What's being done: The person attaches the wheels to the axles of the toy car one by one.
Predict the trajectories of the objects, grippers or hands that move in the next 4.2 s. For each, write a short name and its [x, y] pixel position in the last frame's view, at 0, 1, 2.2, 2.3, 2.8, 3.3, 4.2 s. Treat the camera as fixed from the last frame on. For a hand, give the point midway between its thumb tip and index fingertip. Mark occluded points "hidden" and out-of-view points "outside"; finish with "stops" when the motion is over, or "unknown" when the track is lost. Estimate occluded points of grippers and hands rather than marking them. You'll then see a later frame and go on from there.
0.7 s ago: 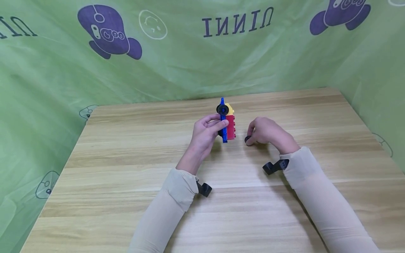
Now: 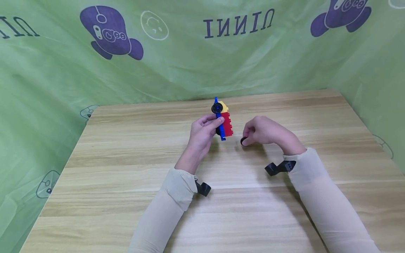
black toy wheel: [244, 141] [227, 132] [220, 130] stops
right hand: [245, 142] [228, 133] [223, 123] [224, 124] [224, 125] [227, 125] [230, 126]

